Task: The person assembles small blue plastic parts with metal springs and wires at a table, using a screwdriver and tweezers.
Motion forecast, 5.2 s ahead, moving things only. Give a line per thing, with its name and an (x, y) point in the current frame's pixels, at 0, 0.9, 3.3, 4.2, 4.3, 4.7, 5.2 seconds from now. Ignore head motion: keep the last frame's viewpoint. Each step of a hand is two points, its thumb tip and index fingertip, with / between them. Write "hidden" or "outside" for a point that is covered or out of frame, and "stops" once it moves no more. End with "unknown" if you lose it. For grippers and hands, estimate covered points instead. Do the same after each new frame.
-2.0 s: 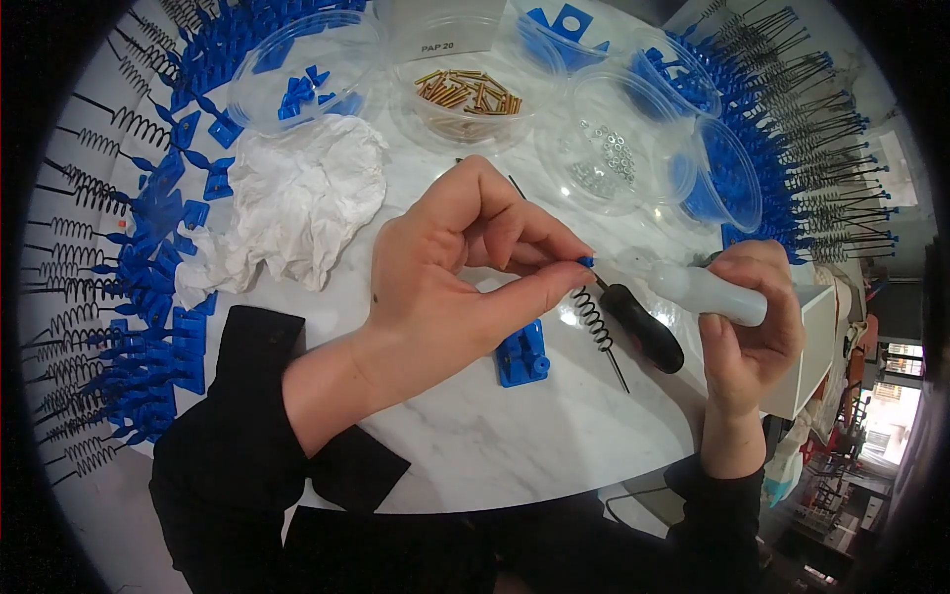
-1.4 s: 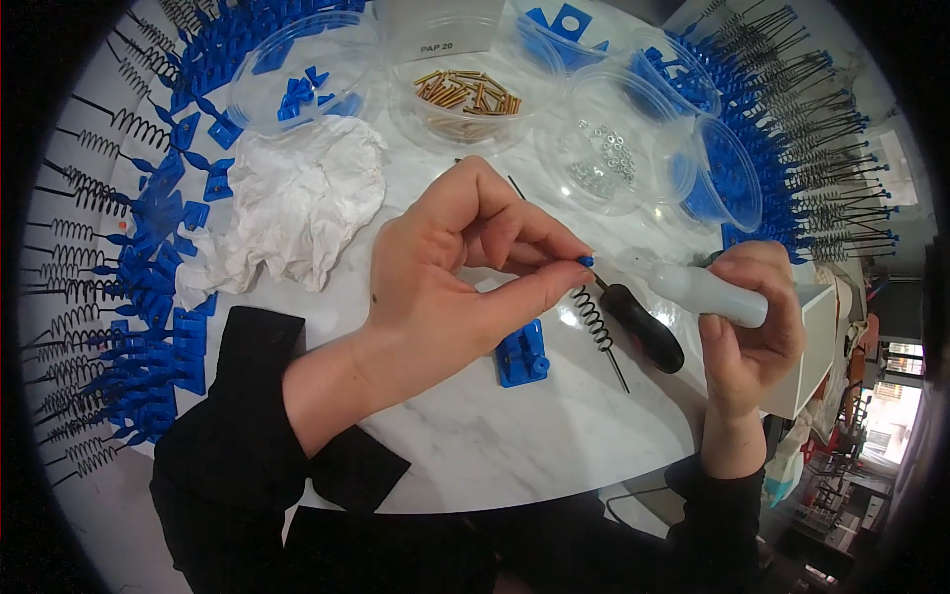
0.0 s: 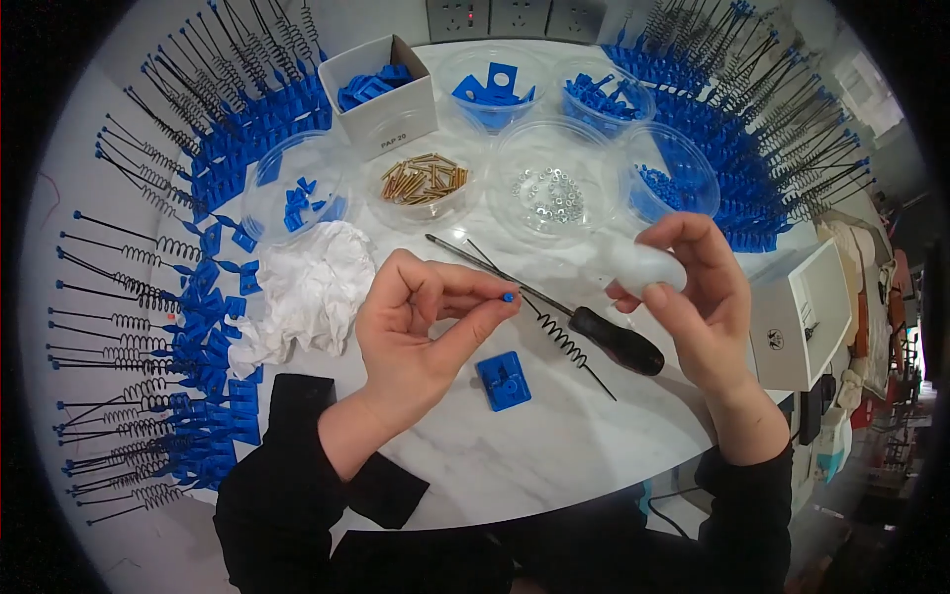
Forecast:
translucent white glue bottle: (635, 267) (600, 250) (589, 257) stops
tiny blue plastic end cap: (508, 297) (471, 259) (558, 345) (559, 353) stops
black coiled wire antenna: (561, 340) (561, 340) (780, 334) (752, 339) (752, 337) (752, 333) (741, 332)
left hand: (502, 307)/(439, 304) (469, 270)/(405, 277) (541, 347)/(495, 310) (545, 352)/(494, 316) (546, 353)/(495, 317) stops
right hand: (644, 298)/(642, 238) (619, 270)/(633, 238) (648, 347)/(680, 322) (638, 351)/(654, 324) (638, 351)/(653, 324) (616, 358)/(638, 323) (610, 360)/(622, 328)

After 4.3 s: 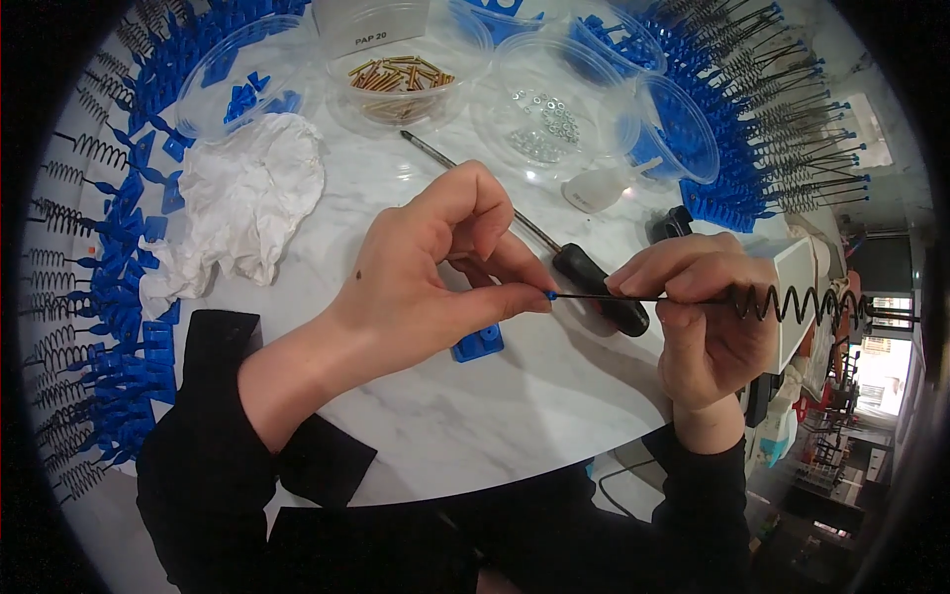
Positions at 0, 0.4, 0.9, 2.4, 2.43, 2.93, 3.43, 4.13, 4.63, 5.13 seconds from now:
tiny blue plastic end cap: (551, 296) (551, 299) (555, 299) hidden hidden (553, 299) (548, 295) (542, 290) (515, 281) (515, 280)
black coiled wire antenna: (796, 303) (791, 299) (776, 296) (776, 299) (776, 299) (791, 298) (783, 297) (750, 282) (643, 266) (589, 263)
right hand: (660, 302)/(676, 273) (621, 308)/(662, 269) (612, 310)/(639, 273) (607, 313)/(640, 274) (608, 313)/(641, 273) (623, 307)/(661, 271) (615, 311)/(645, 271) (620, 285)/(628, 262) (554, 288)/(561, 268) (538, 284)/(563, 272)

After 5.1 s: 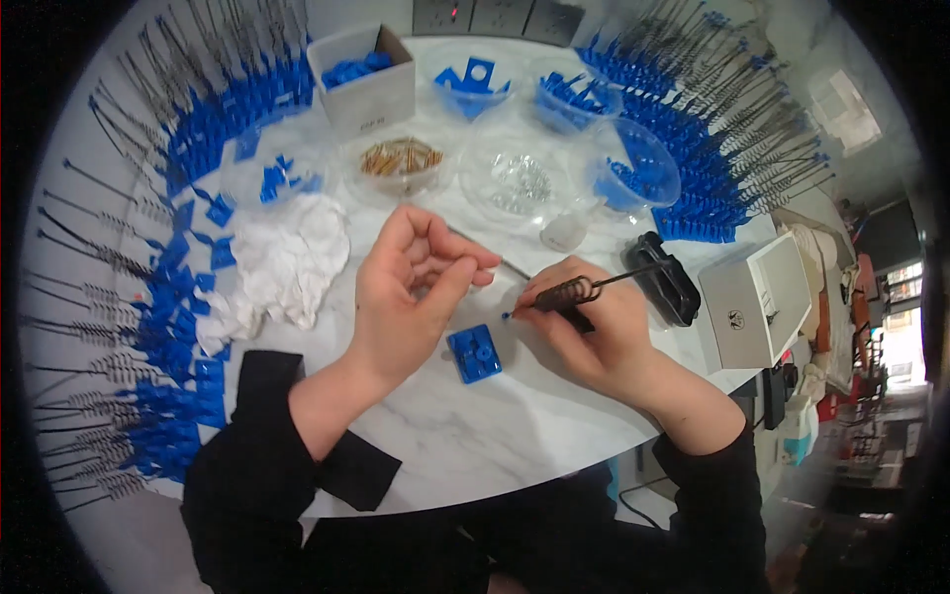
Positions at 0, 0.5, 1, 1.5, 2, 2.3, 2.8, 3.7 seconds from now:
black coiled wire antenna: (567, 294) (515, 283) (511, 280) (515, 272) (516, 267) stops

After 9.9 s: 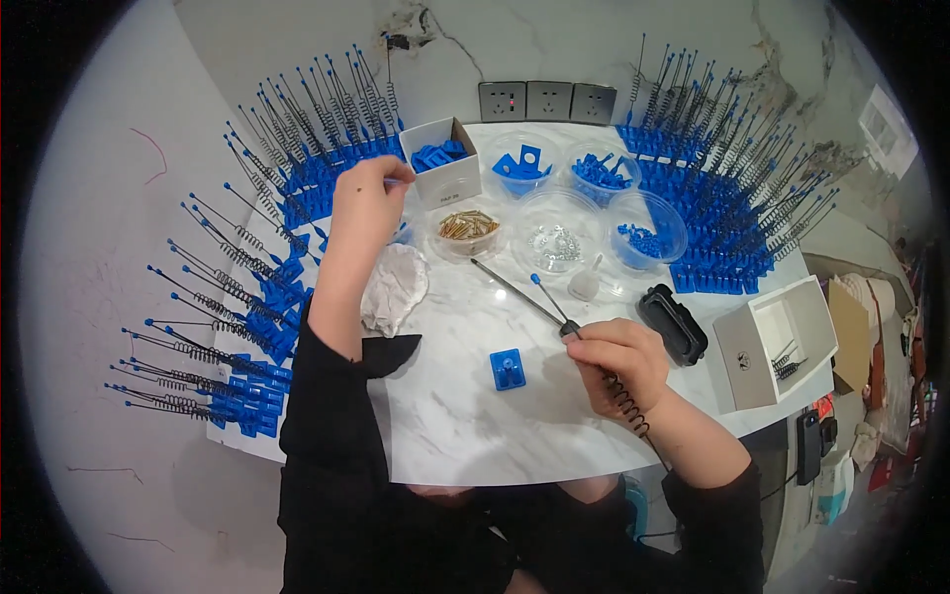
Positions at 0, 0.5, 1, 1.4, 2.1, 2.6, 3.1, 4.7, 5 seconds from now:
translucent white glue bottle: (585, 284) (585, 284) (585, 284) (585, 284) (585, 284) (585, 284) hidden (557, 328) (559, 334)
black coiled wire antenna: (625, 402) (579, 346) (608, 301) (612, 301) (610, 304) (591, 320) (543, 333) (448, 275) (454, 273)
small blue plastic cone sleeve: (398, 181) (517, 255) (519, 348) (526, 361) (527, 363) (530, 367) (529, 355) (471, 314) (470, 309)
left hand: (399, 193)/(406, 176) (516, 275)/(528, 240) (519, 361)/(523, 333) (523, 374)/(519, 343) (525, 378)/(518, 344) (529, 382)/(525, 350) (522, 366)/(529, 343) (466, 318)/(470, 301) (470, 320)/(470, 299)
right hand: (575, 346)/(574, 346) (609, 326)/(618, 274) (620, 300)/(660, 232) (626, 300)/(671, 234) (627, 299)/(675, 235) (599, 331)/(665, 260) (580, 333)/(617, 261) (569, 350)/(553, 313) (576, 349)/(564, 315)

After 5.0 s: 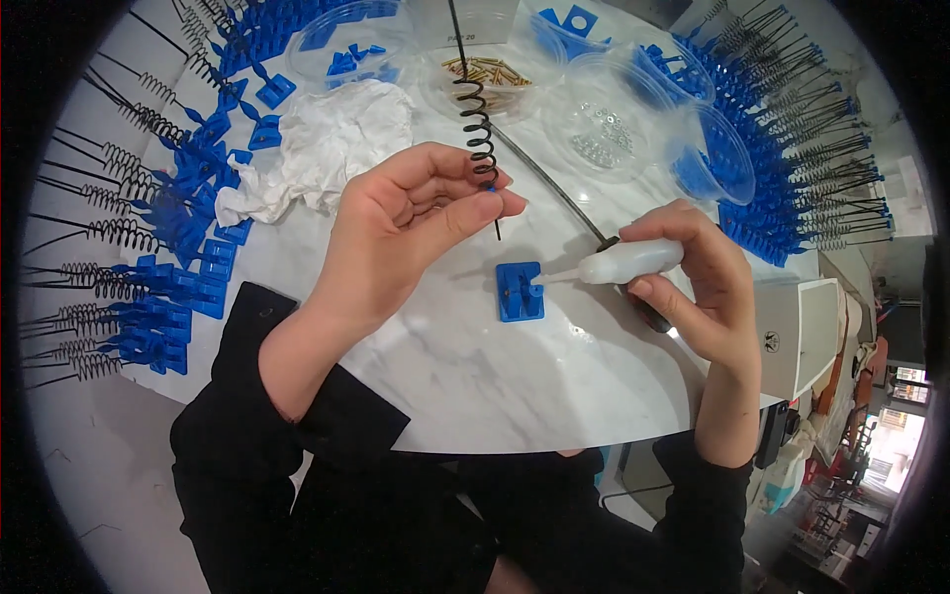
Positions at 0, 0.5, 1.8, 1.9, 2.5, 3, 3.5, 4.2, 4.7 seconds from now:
right hand: (634, 286)/(630, 235) (639, 282)/(631, 245) (646, 293)/(642, 253) stops

